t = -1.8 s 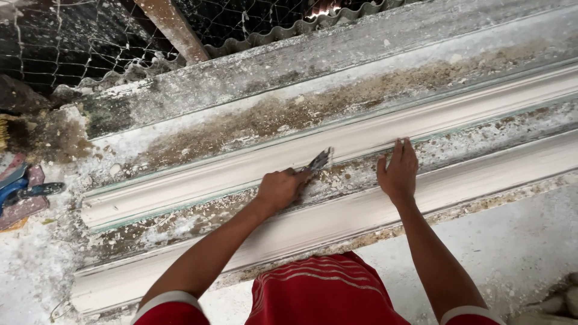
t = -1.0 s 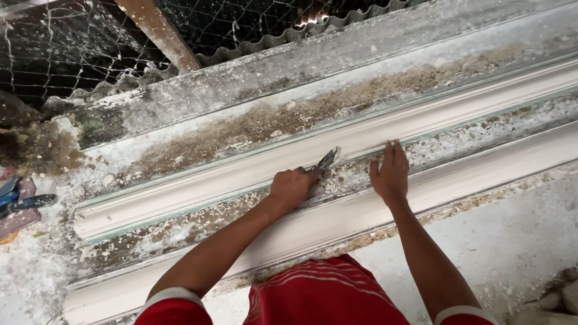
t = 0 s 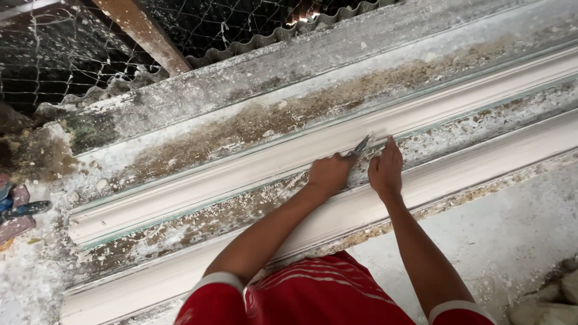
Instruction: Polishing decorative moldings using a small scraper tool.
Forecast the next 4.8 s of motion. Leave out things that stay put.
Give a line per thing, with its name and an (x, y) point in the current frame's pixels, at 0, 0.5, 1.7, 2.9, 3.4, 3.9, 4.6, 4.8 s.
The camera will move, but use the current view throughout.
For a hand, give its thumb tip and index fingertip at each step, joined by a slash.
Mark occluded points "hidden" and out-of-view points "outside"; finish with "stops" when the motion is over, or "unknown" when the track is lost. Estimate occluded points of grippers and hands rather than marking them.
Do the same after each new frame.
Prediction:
small metal scraper: (359, 147) (286, 195) (345, 197) (363, 152) (370, 149) (391, 142) (412, 133) (444, 123)
left hand: (344, 172)/(352, 161) (281, 222)/(288, 209) (334, 221)/(330, 211) (350, 172)/(357, 160) (354, 171)/(362, 158) (378, 161)/(384, 150) (399, 151)/(405, 143) (431, 141)/(435, 132)
right hand: (377, 157)/(391, 136) (362, 164)/(360, 147) (441, 149)/(444, 148) (441, 147)/(448, 126) (442, 146)/(449, 125) (442, 146)/(450, 126) (439, 145)/(453, 125) (439, 147)/(457, 125)

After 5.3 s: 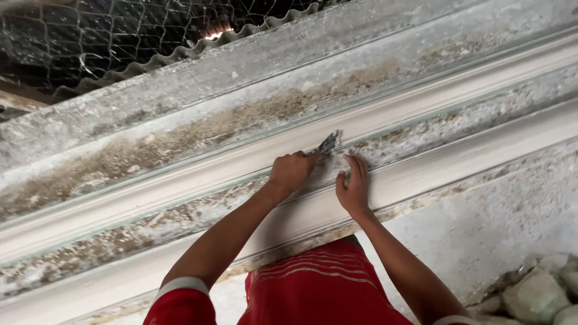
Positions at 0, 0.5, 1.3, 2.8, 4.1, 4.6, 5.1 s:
small metal scraper: (326, 145) (333, 147) (379, 133) (361, 160) (392, 129) (413, 115) (417, 112)
left hand: (313, 166)/(318, 157) (319, 171)/(325, 159) (366, 156)/(371, 141) (352, 183)/(347, 170) (386, 153)/(378, 140) (403, 136)/(407, 127) (407, 134)/(410, 123)
right hand: (344, 172)/(347, 156) (430, 139)/(439, 119) (427, 135)/(433, 115) (434, 136)/(440, 123) (483, 116)/(486, 98) (493, 107)/(501, 86) (491, 106)/(502, 85)

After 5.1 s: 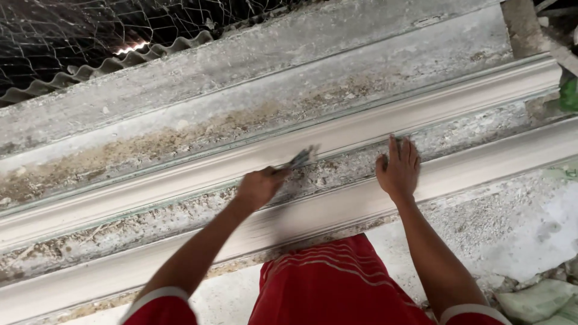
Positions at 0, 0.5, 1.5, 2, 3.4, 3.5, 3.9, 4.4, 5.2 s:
small metal scraper: (297, 160) (306, 158) (346, 145) (394, 131) (416, 124) (428, 120) (437, 117) (445, 116) (449, 115)
left hand: (282, 182)/(289, 171) (292, 180)/(298, 169) (332, 168)/(339, 155) (382, 150)/(386, 142) (406, 146)/(411, 136) (414, 143)/(420, 132) (423, 140)/(429, 130) (432, 136)/(436, 128) (434, 134)/(441, 125)
right hand: (382, 157)/(393, 135) (383, 158)/(394, 136) (383, 156)/(402, 138) (382, 164)/(404, 142) (497, 119)/(503, 97) (497, 118)/(504, 96) (501, 117)/(510, 95) (499, 116)/(505, 97) (497, 120)/(504, 99)

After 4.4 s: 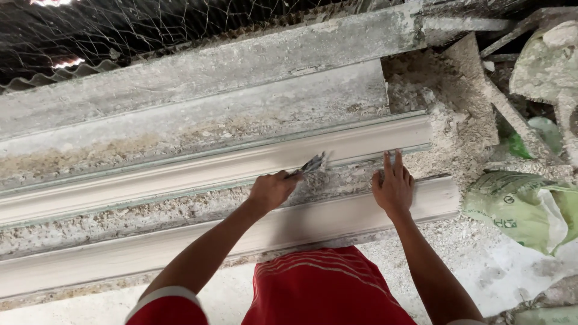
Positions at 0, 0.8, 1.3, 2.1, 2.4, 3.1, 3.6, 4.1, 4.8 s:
small metal scraper: (309, 166) (313, 166) (316, 163) (325, 161) (353, 157) (350, 156) (363, 154) (374, 152) (380, 151)
left hand: (292, 185)/(299, 177) (294, 183)/(303, 175) (297, 181)/(306, 173) (307, 179)/(316, 171) (336, 173)/(344, 163) (332, 175)/(340, 166) (345, 172)/(352, 163) (354, 171)/(364, 163) (363, 168)/(372, 161)
right hand: (377, 172)/(386, 152) (375, 174)/(385, 154) (373, 174)/(387, 153) (396, 166)/(410, 146) (396, 166)/(409, 146) (396, 166)/(409, 147) (396, 167)/(410, 147) (396, 167)/(409, 148) (396, 166)/(416, 154)

